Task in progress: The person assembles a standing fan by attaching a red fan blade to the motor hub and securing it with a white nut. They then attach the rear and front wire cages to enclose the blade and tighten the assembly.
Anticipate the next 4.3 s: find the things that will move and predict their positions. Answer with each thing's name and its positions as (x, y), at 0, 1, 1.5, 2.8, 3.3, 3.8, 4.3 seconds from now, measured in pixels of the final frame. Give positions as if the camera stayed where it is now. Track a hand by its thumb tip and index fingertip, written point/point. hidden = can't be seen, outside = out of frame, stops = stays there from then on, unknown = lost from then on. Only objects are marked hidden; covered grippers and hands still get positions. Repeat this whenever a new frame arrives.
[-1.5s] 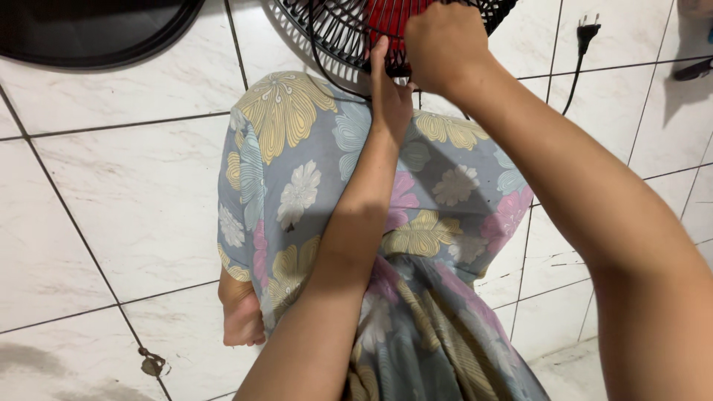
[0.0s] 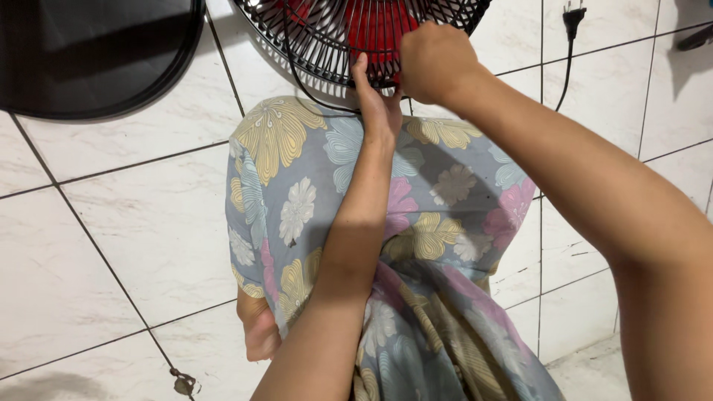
red-handled screwdriver: hidden hidden hidden (414, 57) (390, 100) (427, 77) hidden
left hand: (361, 59)/(372, 49) (361, 57)/(373, 46) (358, 58)/(376, 49) (367, 87)/(365, 79) (365, 85)/(359, 78) (377, 89)/(369, 82) (389, 87)/(374, 74)
right hand: (405, 81)/(421, 67) (407, 82)/(414, 57) (404, 85)/(408, 69) (444, 67)/(436, 50) (398, 73)/(404, 68) (449, 75)/(438, 65) (427, 82)/(415, 74)

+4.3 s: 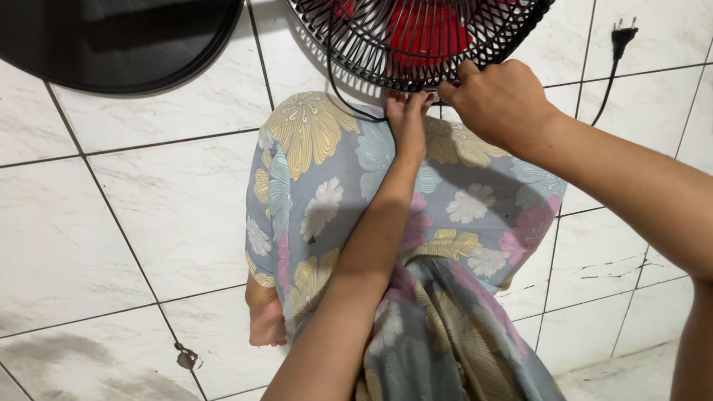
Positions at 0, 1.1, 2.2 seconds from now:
left hand: (422, 93)/(407, 77) (425, 91)/(408, 72) (400, 71)/(398, 74)
right hand: (467, 99)/(455, 88) (451, 81)/(474, 91) (461, 61)/(467, 61)

